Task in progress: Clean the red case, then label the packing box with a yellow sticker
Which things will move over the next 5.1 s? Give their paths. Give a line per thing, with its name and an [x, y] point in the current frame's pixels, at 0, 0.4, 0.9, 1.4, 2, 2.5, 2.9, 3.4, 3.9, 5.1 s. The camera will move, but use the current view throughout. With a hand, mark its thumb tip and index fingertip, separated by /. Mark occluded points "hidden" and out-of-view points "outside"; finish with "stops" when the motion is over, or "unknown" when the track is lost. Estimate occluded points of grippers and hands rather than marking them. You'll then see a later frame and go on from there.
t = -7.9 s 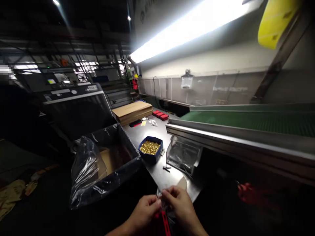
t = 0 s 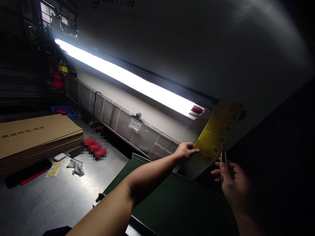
metal snips: [223, 164] [200, 160] [200, 156] [197, 151] [202, 155] [230, 180] [153, 191] [69, 202] [61, 194] [67, 196]
yellow rectangular label: [205, 153] [193, 156] [193, 154] [193, 153] [195, 155] [186, 159] [127, 190] outside [14, 223] [40, 192]
sheet of round yellow stickers: [54, 170] [54, 170] [54, 170] [54, 170] [54, 170] [54, 170] [54, 170] [54, 170] [54, 170] [59, 182]
left hand: [201, 149]/[198, 150] [189, 149]/[189, 152] [188, 148]/[187, 150] [187, 147]/[187, 149] [188, 148]/[188, 151] [181, 150]/[180, 153] [123, 179]/[123, 184] outside [29, 213]/[28, 215] [51, 187]/[50, 189]
right hand: [221, 161]/[218, 162] [201, 162]/[200, 156] [203, 159]/[201, 154] [202, 157]/[201, 154] [208, 160]/[206, 159] [229, 182]/[226, 181] unknown

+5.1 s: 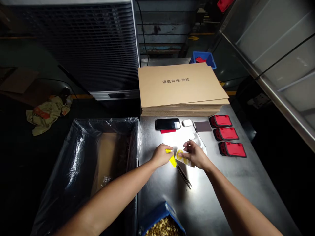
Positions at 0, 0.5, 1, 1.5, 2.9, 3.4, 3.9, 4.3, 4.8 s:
yellow rectangular label: [172, 159] [191, 187] [209, 202] [207, 215] hidden hidden [180, 168] [212, 198] hidden
sheet of round yellow stickers: [184, 157] [217, 192] [235, 209] [255, 223] [198, 171] [184, 133] [177, 133] stops
left hand: [175, 151]/[173, 151] [208, 180]/[206, 177] [231, 195]/[223, 188] [234, 206]/[214, 198] [192, 169]/[187, 164] [185, 147]/[181, 140] [189, 157]/[184, 150] [217, 186]/[207, 172] unknown
right hand: [178, 153]/[184, 148] [218, 185]/[216, 190] [241, 195]/[237, 209] [270, 217]/[258, 214] unknown

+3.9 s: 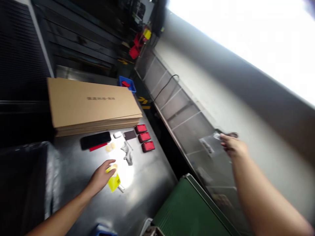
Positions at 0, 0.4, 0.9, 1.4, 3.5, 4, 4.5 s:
yellow rectangular label: [114, 180] [132, 190] outside hidden hidden hidden hidden
small white QR label: [217, 136] [188, 153] outside hidden hidden hidden hidden
left hand: [120, 166]/[117, 162] [132, 179]/[130, 172] outside unknown
right hand: [226, 132]/[222, 136] [194, 153]/[195, 156] outside unknown

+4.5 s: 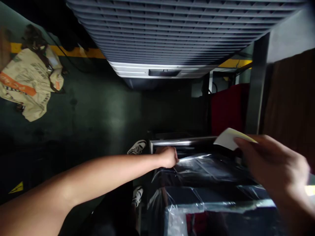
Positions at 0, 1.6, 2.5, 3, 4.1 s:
yellow rectangular label: hidden hidden [197, 175] [197, 171] [188, 168]
left hand: [179, 161]/[175, 162] [190, 174]/[187, 167] [192, 177]/[187, 171] [190, 165]/[187, 164] [191, 181]/[183, 165]

